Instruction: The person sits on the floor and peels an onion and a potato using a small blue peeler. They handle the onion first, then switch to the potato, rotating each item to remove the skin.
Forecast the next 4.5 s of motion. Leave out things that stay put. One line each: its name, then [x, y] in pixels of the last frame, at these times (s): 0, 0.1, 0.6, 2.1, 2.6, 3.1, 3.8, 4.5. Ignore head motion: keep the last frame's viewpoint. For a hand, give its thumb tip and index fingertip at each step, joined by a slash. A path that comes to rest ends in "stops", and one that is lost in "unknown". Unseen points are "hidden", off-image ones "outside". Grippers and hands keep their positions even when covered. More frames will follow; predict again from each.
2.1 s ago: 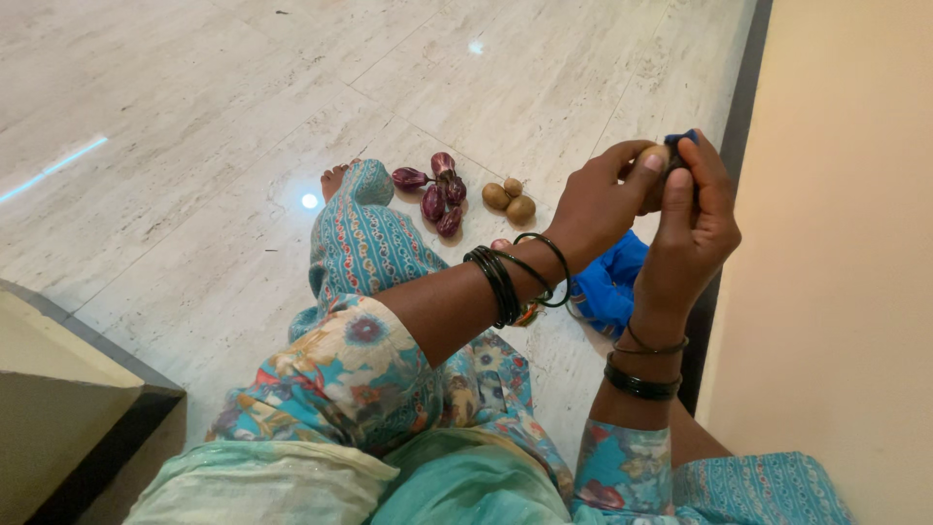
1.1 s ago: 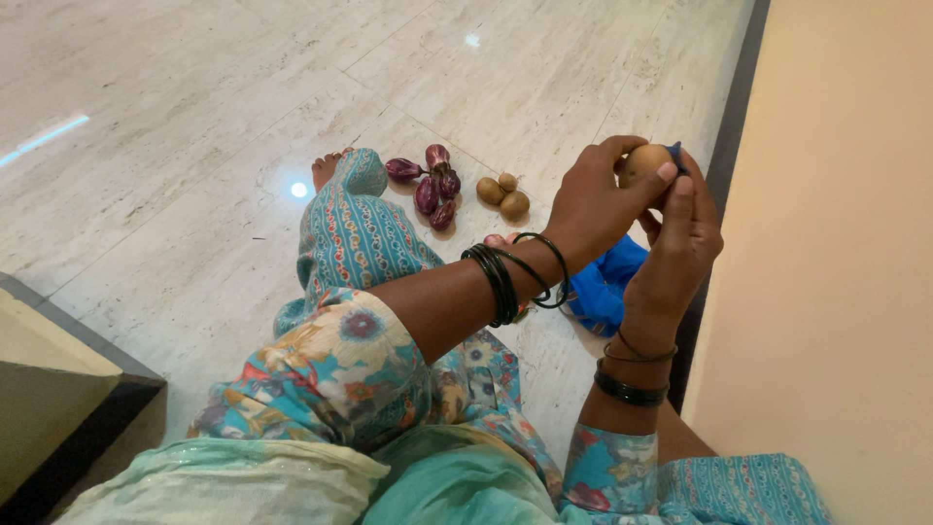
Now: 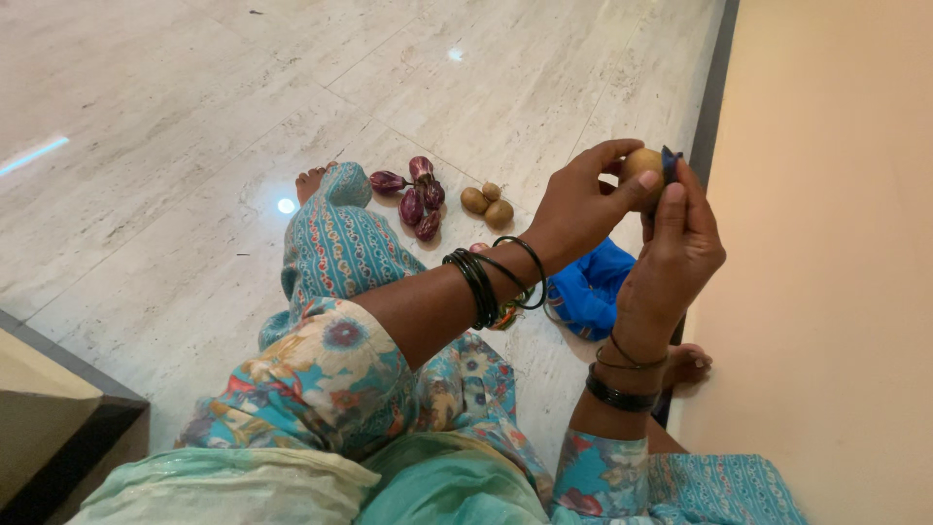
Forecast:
round brown potato: [641, 168] [636, 152] [643, 172] [628, 170] [619, 150] [642, 187] [627, 172] [617, 152]
small dark blue cloth-like peeler: [669, 165] [661, 161] [668, 165] [656, 175] [637, 184] [668, 189] [649, 177] [626, 181]
left hand: [651, 175]/[637, 144] [641, 160]/[626, 130] [657, 180]/[641, 151] [638, 172]/[623, 149] [628, 156]/[610, 126] [654, 193]/[642, 155] [637, 177]/[626, 150] [623, 152]/[610, 131]
right hand: [678, 187]/[677, 158] [659, 185]/[670, 156] [678, 192]/[677, 160] [651, 196]/[656, 174] [636, 196]/[657, 164] [673, 199]/[688, 170] [653, 189]/[656, 167] [629, 193]/[639, 169]

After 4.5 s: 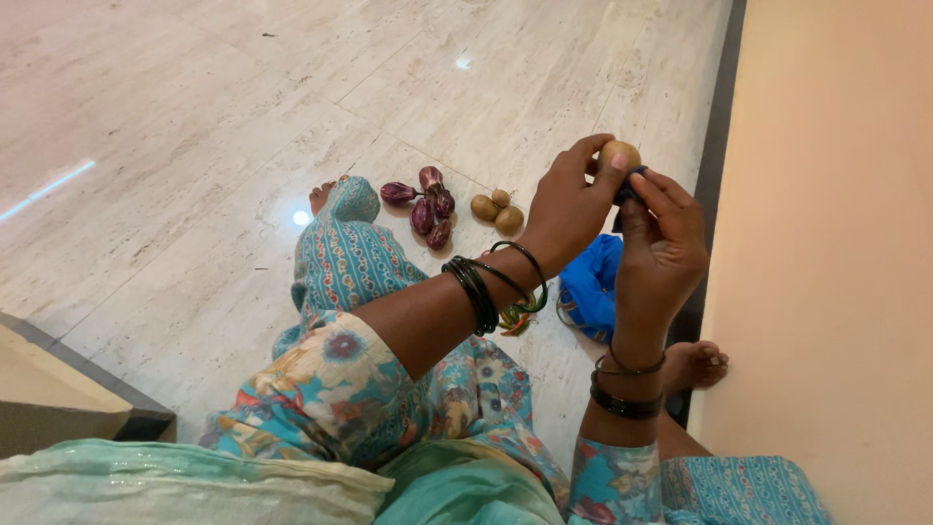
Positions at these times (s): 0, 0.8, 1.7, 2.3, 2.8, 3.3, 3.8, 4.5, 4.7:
round brown potato: [618, 159] [626, 168] [638, 185] [616, 168] [645, 203] [632, 179] [623, 167] [622, 158] [637, 189]
small dark blue cloth-like peeler: [627, 188] [634, 200] [659, 194] [631, 188] [665, 182] [662, 168] [641, 189] [635, 185] [660, 187]
left hand: [623, 159]/[610, 139] [633, 175]/[618, 146] [644, 174]/[635, 162] [619, 159]/[610, 150] [647, 182]/[639, 175] [633, 170]/[627, 161] [625, 163]/[616, 153] [621, 155]/[615, 140] [640, 173]/[636, 163]
right hand: [630, 199]/[639, 176] [641, 201]/[650, 180] [668, 197]/[678, 177] [633, 209]/[633, 192] [673, 200]/[669, 171] [652, 191]/[666, 174] [645, 208]/[648, 187] [643, 206]/[644, 181] [666, 201]/[667, 176]

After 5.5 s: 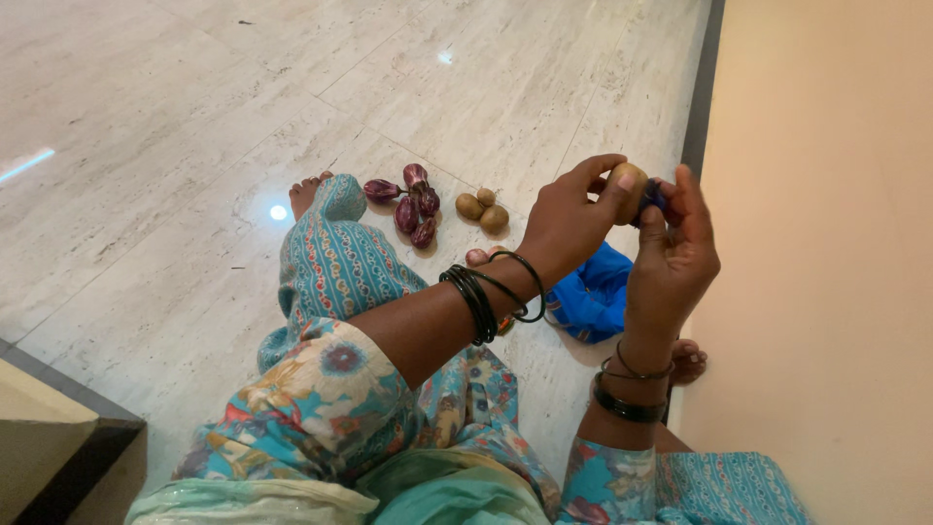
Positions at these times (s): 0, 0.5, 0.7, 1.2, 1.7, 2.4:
round brown potato: [627, 188] [624, 186] [631, 201] [613, 200] [594, 160] [610, 166]
small dark blue cloth-like peeler: [655, 198] [642, 199] [654, 195] [628, 192] [607, 189] [624, 191]
left hand: [625, 175]/[618, 160] [622, 171]/[618, 166] [635, 186]/[624, 176] [624, 177]/[614, 180] [606, 158]/[588, 146] [614, 171]/[599, 146]
right hand: [648, 206]/[670, 175] [643, 206]/[650, 188] [662, 203]/[664, 178] [636, 203]/[638, 180] [612, 202]/[625, 177] [630, 202]/[637, 177]

